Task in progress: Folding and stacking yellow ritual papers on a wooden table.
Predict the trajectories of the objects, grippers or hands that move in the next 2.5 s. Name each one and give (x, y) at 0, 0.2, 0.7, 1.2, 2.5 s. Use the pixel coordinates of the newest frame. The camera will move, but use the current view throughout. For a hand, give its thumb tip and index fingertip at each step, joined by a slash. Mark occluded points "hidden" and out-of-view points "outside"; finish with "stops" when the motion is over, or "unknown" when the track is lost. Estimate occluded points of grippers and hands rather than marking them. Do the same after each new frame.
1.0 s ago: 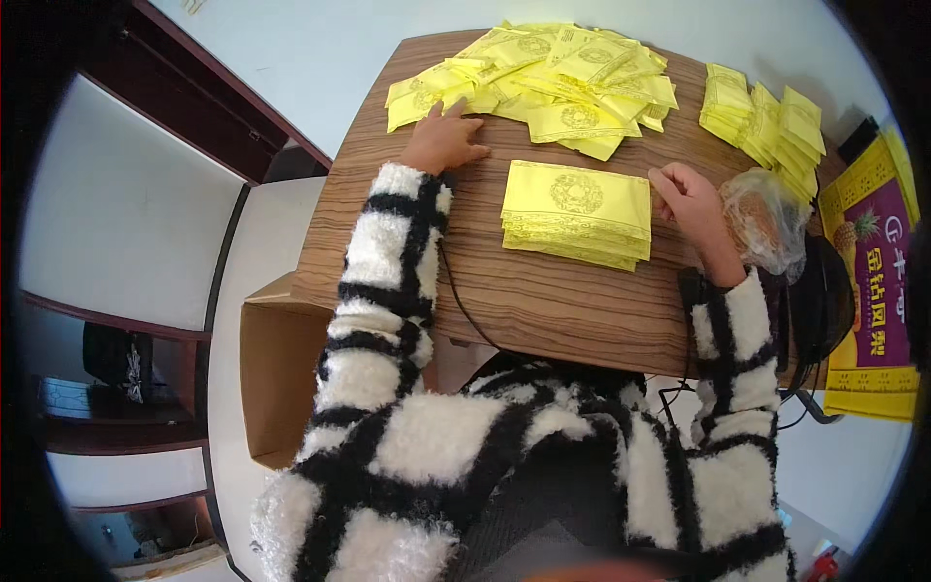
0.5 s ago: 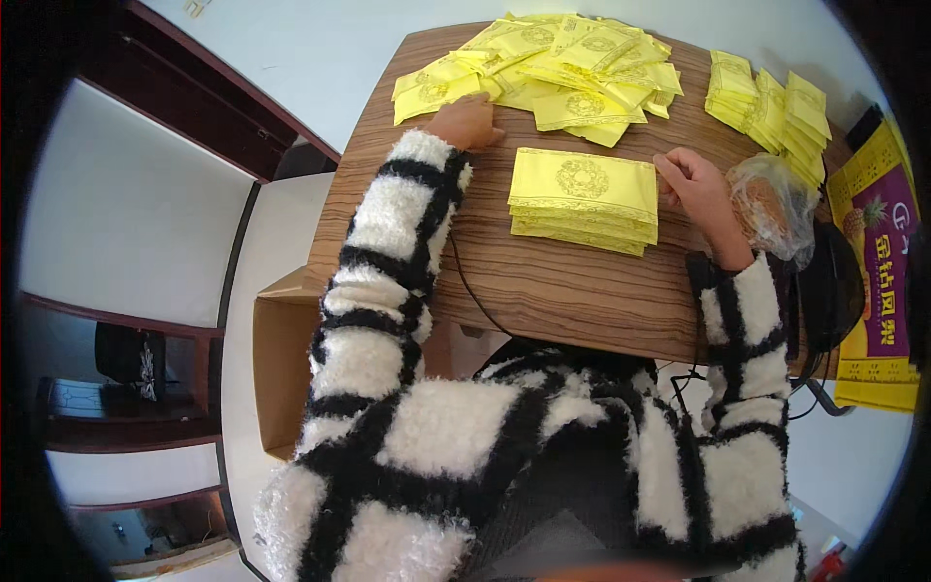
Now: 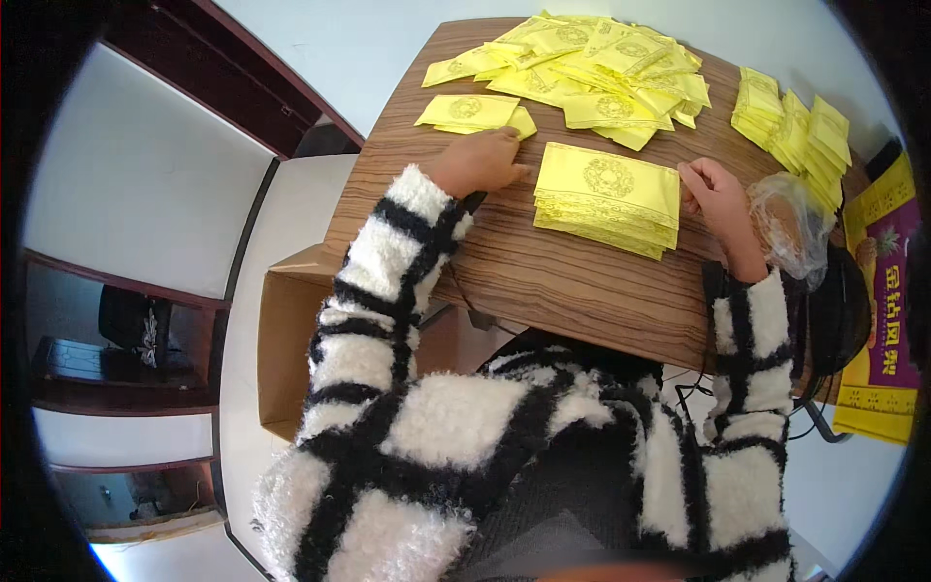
yellow ritual paper with round emblem: (467, 111) (469, 122) (479, 128) (466, 128) (623, 110)
second yellow ritual paper: (509, 125) (518, 138) (512, 147) stops
left hand: (524, 165)/(510, 143) (526, 187)/(516, 161) (467, 131)/(478, 94) (462, 144)/(470, 107) (609, 99)/(609, 83)

